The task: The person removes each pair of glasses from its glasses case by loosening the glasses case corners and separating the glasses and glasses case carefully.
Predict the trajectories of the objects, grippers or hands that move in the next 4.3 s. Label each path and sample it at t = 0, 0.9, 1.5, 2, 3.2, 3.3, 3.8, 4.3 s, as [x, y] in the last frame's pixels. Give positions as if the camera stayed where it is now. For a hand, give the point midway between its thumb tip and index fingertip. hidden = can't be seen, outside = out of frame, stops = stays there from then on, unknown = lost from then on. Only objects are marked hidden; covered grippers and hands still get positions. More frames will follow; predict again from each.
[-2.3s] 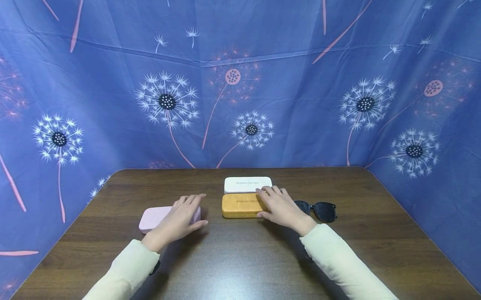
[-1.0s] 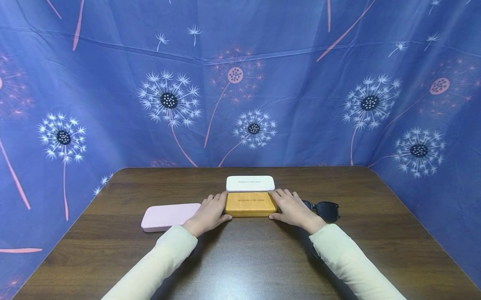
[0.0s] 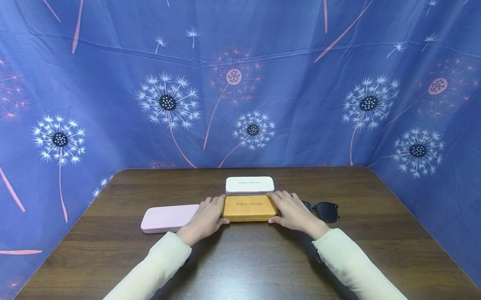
orange glasses case: [250, 208] [249, 225] [249, 227] [249, 227] [249, 226] stops
left hand: [231, 210] [228, 228] [228, 230] [230, 229] [229, 229] [229, 229] [230, 229] [227, 226]
right hand: [272, 210] [273, 228] [273, 230] [272, 229] [271, 227] [272, 226] [272, 223] [273, 216]

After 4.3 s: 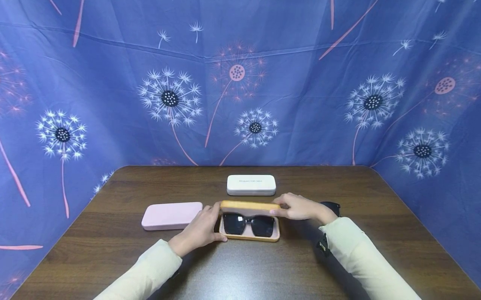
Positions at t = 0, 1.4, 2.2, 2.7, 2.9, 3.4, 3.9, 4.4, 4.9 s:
right hand: [274, 214] [271, 205] [276, 198] [268, 209] [266, 215] [260, 224] [259, 225] [257, 224] [255, 224]

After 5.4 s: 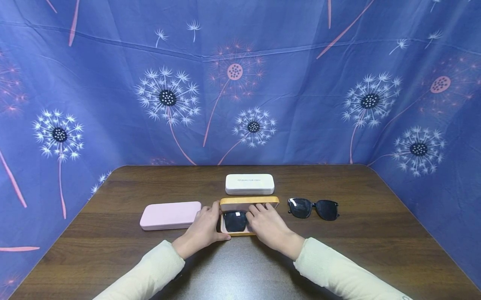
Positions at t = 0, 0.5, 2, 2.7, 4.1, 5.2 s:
black sunglasses: [247, 221] [247, 220] [249, 219] [267, 220] [314, 224] [319, 227]
right hand: [255, 224] [256, 222] [256, 221] [276, 220] [325, 222] [327, 226]

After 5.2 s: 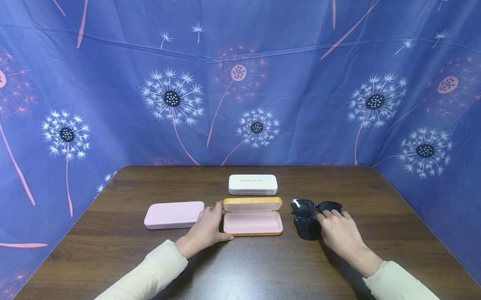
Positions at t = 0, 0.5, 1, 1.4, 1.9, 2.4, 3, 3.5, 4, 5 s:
right hand: [329, 227] [324, 220] [304, 213] [290, 206] [278, 200] [276, 201] [272, 203] [272, 206] [272, 211] [273, 217]

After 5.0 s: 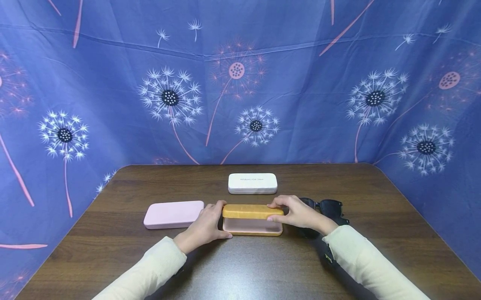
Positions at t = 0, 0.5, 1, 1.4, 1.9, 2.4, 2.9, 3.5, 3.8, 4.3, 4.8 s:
orange glasses case: [253, 220] [252, 220] [252, 220] [253, 221] [253, 220] [252, 221] [248, 214] [232, 203] [223, 198] [210, 190] [200, 186]
left hand: [233, 222] [233, 222] [233, 223] [234, 223] [234, 223] [234, 223] [230, 217] [214, 204] [206, 199] [193, 191] [184, 186]
right hand: [272, 216] [272, 224] [272, 227] [274, 227] [276, 225] [276, 225] [271, 219] [254, 207] [245, 201] [230, 193] [220, 188]

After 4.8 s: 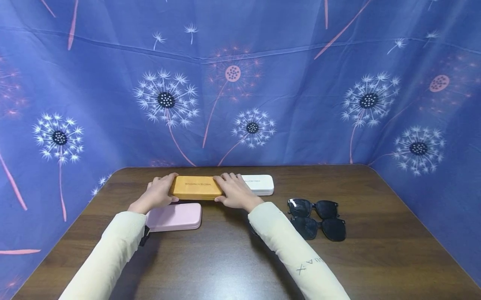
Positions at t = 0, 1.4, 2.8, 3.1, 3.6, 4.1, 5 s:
left hand: [180, 188] [174, 194] [206, 184] [220, 186] [230, 187] stops
right hand: [217, 189] [211, 194] [252, 184] [260, 183] [269, 185] stops

